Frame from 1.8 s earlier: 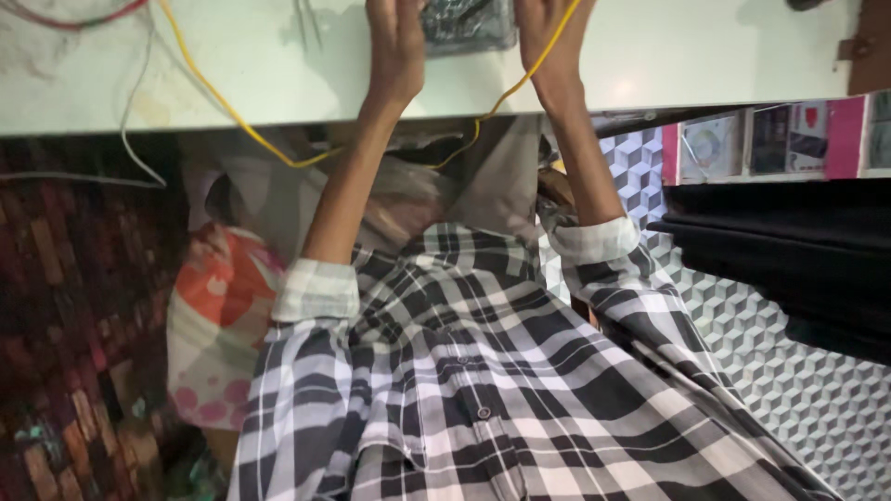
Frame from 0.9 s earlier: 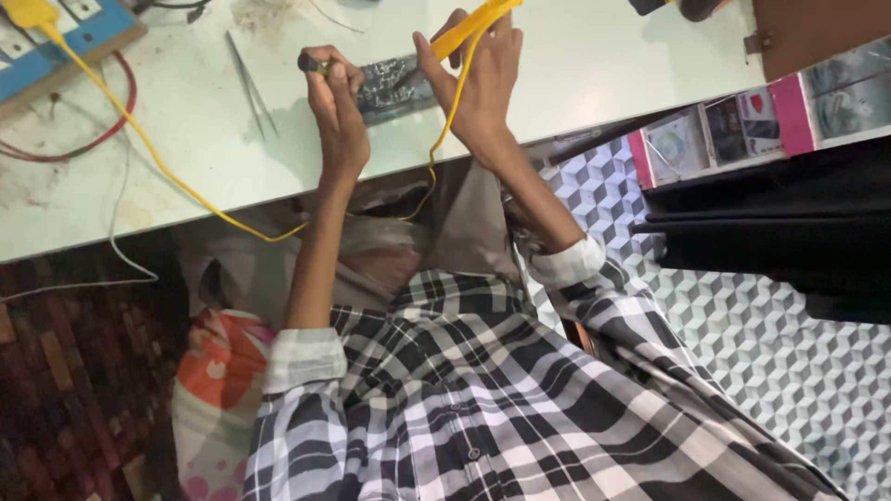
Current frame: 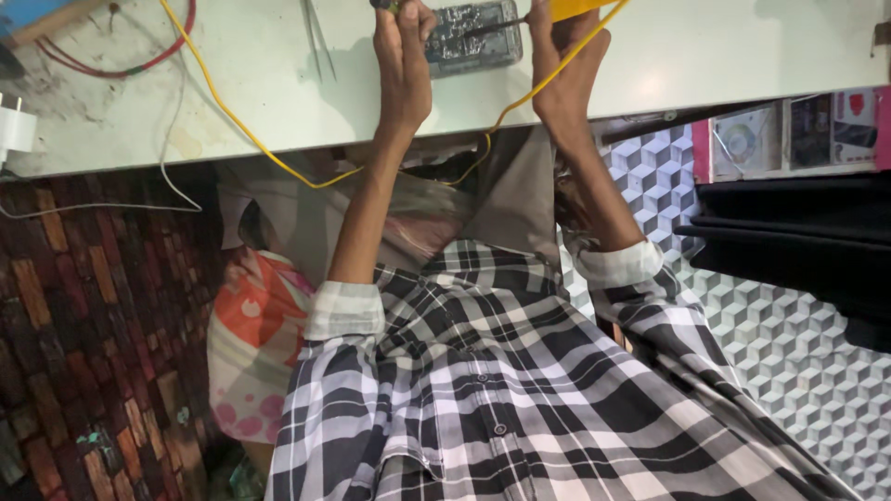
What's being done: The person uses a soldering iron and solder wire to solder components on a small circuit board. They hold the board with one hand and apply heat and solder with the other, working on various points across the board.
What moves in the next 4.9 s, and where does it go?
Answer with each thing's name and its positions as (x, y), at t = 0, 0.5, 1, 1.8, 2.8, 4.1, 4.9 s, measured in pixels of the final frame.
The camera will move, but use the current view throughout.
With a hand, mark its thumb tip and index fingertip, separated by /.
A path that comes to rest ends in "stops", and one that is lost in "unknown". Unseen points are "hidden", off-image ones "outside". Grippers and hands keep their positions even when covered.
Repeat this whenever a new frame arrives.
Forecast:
yellow soldering iron: (560, 8) (603, 33) (609, 43) (603, 48) (596, 55) (597, 48) (601, 43)
left hand: (407, 8)/(417, 21) (401, 16)/(414, 29) (415, 27)/(418, 41) (422, 9)/(428, 28) outside outside/(420, 18) outside/(423, 27)
right hand: (542, 0)/(548, 14) (588, 23)/(577, 31) (591, 30)/(586, 35) (579, 30)/(575, 42) (578, 32)/(570, 53) (582, 27)/(574, 37) (582, 26)/(575, 37)

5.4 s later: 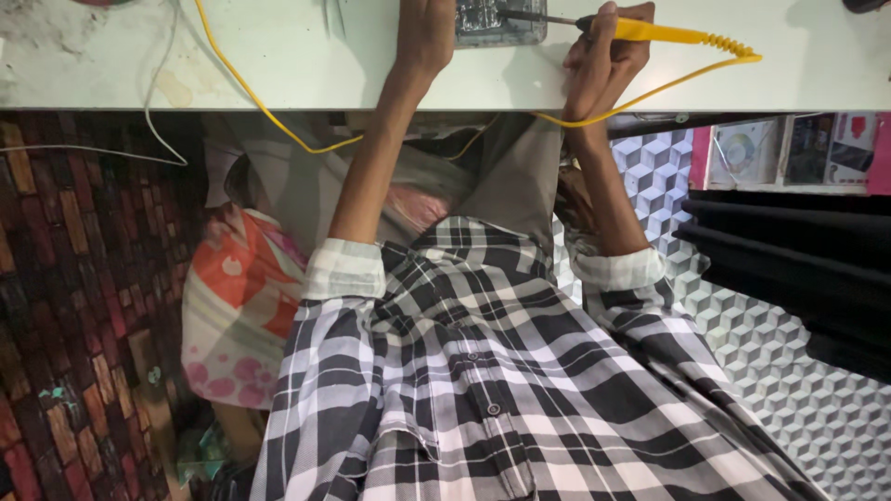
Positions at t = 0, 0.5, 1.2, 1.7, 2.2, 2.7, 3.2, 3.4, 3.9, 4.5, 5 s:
yellow soldering iron: (628, 29) (619, 28) (619, 21) (624, 32) (626, 39) (620, 37) (619, 43) (613, 50) (611, 42) (607, 52) (603, 52)
right hand: (614, 10)/(606, 25) (603, 5)/(597, 17) (599, 1)/(592, 15) (606, 14)/(597, 23) (604, 10)/(603, 25) (599, 15)/(599, 23) (603, 22)/(592, 33) (600, 28)/(590, 39) (592, 18)/(588, 34) (587, 28)/(582, 40) (588, 27)/(583, 39)

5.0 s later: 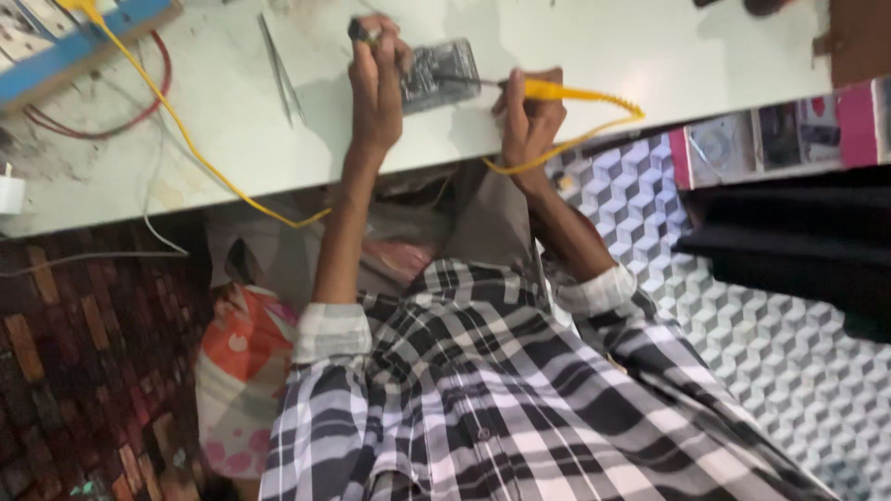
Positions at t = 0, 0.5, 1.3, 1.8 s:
yellow soldering iron: (539, 89) (541, 92) (540, 94) (564, 92)
small green and black screwdriver: (368, 36) (376, 22) (366, 18) (355, 21)
left hand: (387, 37)/(398, 30) (392, 19)/(397, 23) (386, 19)/(393, 20) (377, 24)/(384, 23)
right hand: (519, 70)/(519, 80) (519, 72)/(519, 85) (517, 79)/(520, 90) (548, 77)/(545, 83)

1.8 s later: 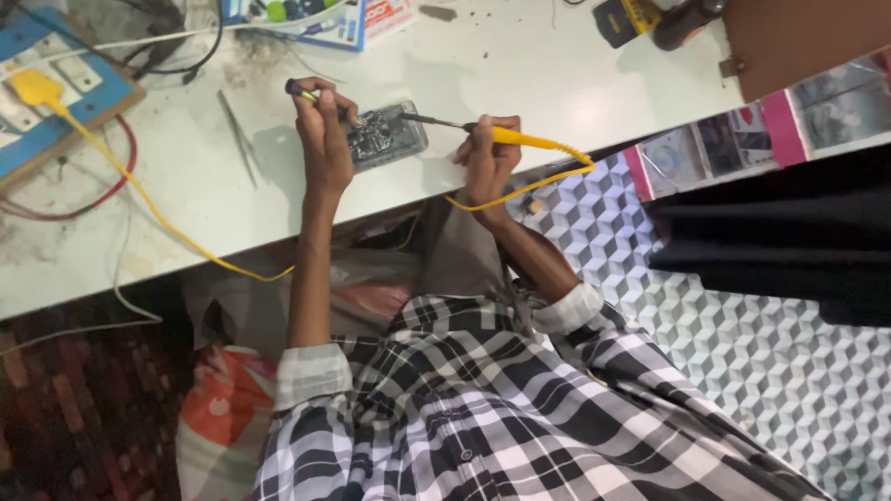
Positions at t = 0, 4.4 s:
yellow soldering iron: (503, 135) (488, 124)
left hand: (328, 96)/(335, 95) (353, 125)/(359, 127)
right hand: (486, 124)/(485, 129) (468, 114)/(466, 124)

